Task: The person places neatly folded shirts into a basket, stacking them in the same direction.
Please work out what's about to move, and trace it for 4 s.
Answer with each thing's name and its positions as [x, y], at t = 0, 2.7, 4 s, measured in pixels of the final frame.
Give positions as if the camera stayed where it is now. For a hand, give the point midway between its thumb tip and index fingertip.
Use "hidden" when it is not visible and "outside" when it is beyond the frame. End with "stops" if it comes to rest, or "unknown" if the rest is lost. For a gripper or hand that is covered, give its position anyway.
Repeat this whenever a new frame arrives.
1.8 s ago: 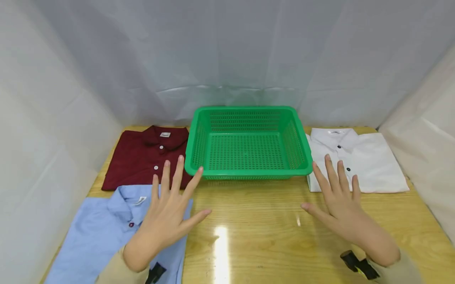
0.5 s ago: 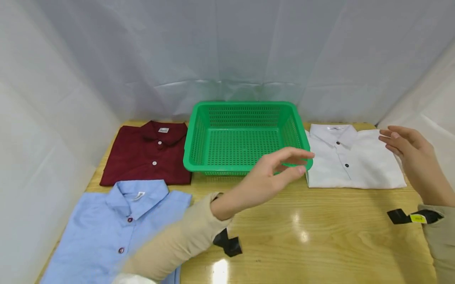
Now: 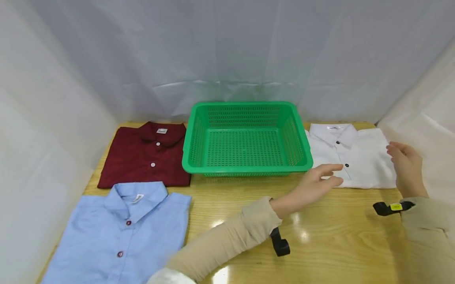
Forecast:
white folded shirt: [353, 157] [359, 187] [361, 192]
left hand: [334, 171] [312, 183] [316, 194]

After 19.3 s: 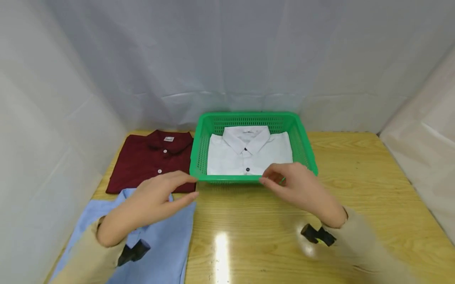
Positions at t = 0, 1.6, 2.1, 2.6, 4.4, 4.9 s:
light blue folded shirt: [128, 245] [128, 245] [127, 244] [125, 242] [135, 236] [166, 221]
left hand: [193, 188] [81, 232] unknown
right hand: [254, 181] [203, 209] [194, 214] [175, 217] [183, 209] [211, 185]

